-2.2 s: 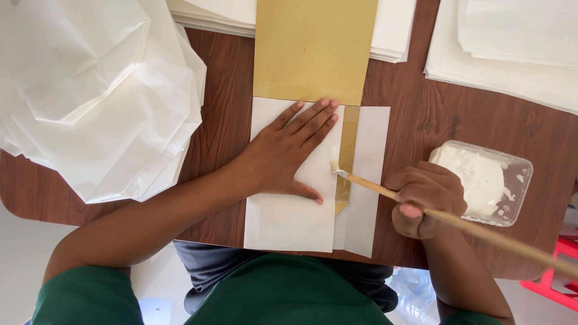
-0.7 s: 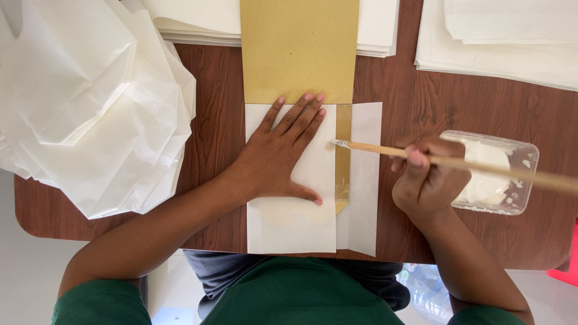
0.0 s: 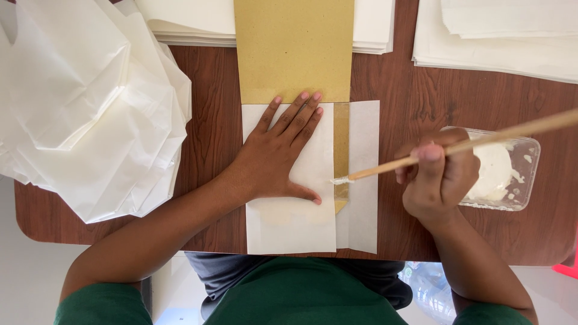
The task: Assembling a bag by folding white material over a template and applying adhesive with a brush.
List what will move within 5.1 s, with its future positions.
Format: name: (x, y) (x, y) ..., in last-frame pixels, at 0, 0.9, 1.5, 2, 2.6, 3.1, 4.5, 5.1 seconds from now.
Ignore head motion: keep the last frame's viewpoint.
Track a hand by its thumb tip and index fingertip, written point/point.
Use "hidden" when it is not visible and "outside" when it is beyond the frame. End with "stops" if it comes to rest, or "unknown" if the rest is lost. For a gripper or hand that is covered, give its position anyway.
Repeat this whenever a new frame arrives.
long wooden glue brush: (443, 151) (441, 205) (439, 194) (440, 192) (491, 161) outside outside (447, 137)
right hand: (434, 147)/(417, 154) (403, 196)/(397, 186) (412, 184)/(409, 172) (413, 179)/(411, 169) (527, 163)/(499, 153) outside outside (488, 145)/(471, 129)

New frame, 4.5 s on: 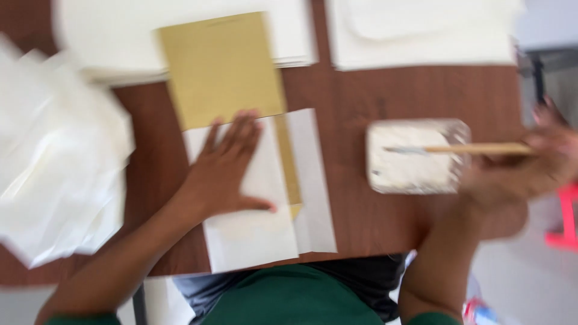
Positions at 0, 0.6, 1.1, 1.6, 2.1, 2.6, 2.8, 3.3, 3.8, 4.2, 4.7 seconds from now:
long wooden glue brush: (488, 149) (358, 131) (330, 179) (342, 168) (349, 163) (360, 160) (356, 162) (349, 151) (353, 164) (354, 157) (353, 159)
right hand: (561, 164)/(536, 140) (383, 132)/(379, 120) (307, 173)/(312, 159) (314, 164)/(315, 148) (312, 160)/(313, 149) (324, 161)/(321, 152) (326, 156)/(324, 143) (316, 148)/(312, 142) (320, 164)/(314, 156) (323, 157)/(316, 149) (323, 156)/(316, 148)

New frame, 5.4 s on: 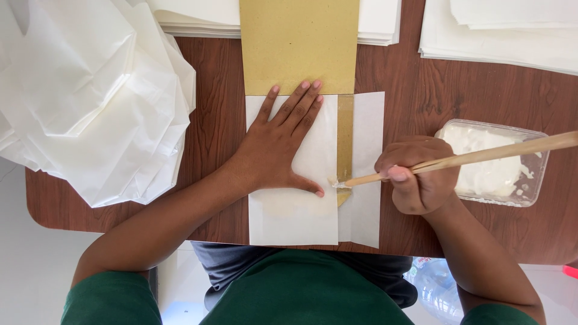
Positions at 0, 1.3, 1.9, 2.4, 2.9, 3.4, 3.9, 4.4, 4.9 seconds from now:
long wooden glue brush: (443, 163) outside outside outside (504, 192) (421, 238) (420, 235) (428, 229) (436, 208)
left hand: (326, 199)/(322, 96) (326, 195)/(327, 97) (325, 197)/(332, 98) (326, 200)/(334, 99) (327, 202)/(324, 96) stops
right hand: (395, 166)/(385, 172) outside outside outside (568, 162)/(547, 199) (415, 249)/(406, 231) (428, 260)/(413, 228) (419, 232)/(407, 216) (430, 209)/(409, 203)

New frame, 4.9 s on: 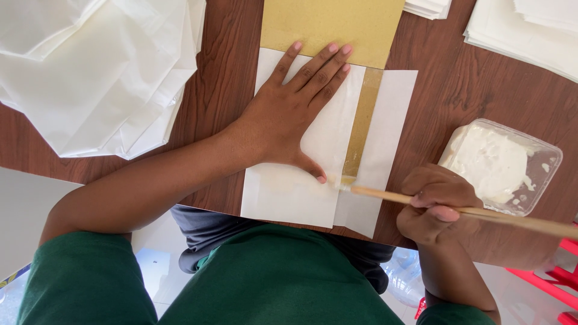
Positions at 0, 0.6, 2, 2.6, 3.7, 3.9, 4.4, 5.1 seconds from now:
long wooden glue brush: (452, 210) (453, 177) (462, 216) (510, 216) outside outside outside (468, 263)
left hand: (324, 186)/(347, 64) (325, 185)/(348, 66) (328, 185)/(350, 65) (329, 185)/(351, 64) (325, 184)/(360, 67) (325, 184)/(361, 69) (328, 183)/(363, 68) (325, 183)/(346, 62)
right hand: (448, 211)/(421, 200) (470, 179)/(437, 174) (467, 221)/(433, 205) (577, 239)/(518, 220) outside outside outside (513, 300)/(486, 270)

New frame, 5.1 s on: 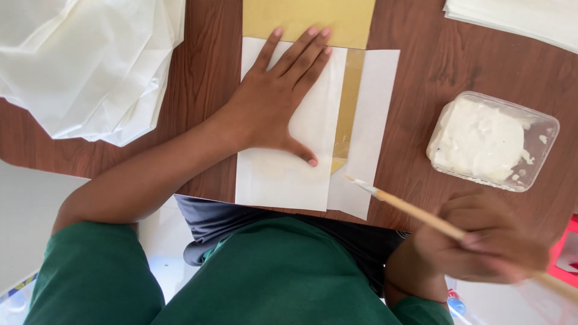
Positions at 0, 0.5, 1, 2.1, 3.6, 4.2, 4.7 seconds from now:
long wooden glue brush: (461, 236) (391, 263) (408, 259) (427, 263) (442, 242) (447, 235) (469, 238)
right hand: (504, 267)/(480, 242) (391, 287)/(388, 261) (411, 276)/(394, 245) (433, 275)/(401, 252) (465, 254)/(433, 236) (455, 242)/(426, 225) (491, 249)/(458, 232)

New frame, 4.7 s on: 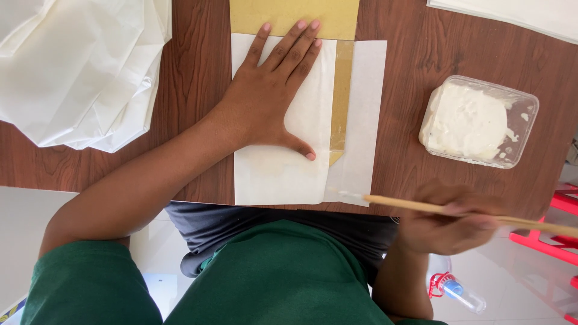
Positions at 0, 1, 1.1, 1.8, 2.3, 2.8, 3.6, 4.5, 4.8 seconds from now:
long wooden glue brush: (465, 214) (521, 171) (528, 169) (502, 149) stops
left hand: (316, 163)/(320, 38) (328, 90)/(334, 47) (328, 91)/(335, 47) (330, 89)/(330, 59) (308, 109)/(317, 69) (318, 153)/(318, 66) (320, 153)/(321, 60) unknown
right hand: (487, 221)/(454, 209) (549, 175)/(527, 166) (552, 171)/(529, 163) (515, 170)/(502, 209) (376, 152)/(384, 156) (337, 108)/(343, 112) (331, 99)/(345, 109) (336, 99)/(345, 109) (336, 101)/(347, 110)

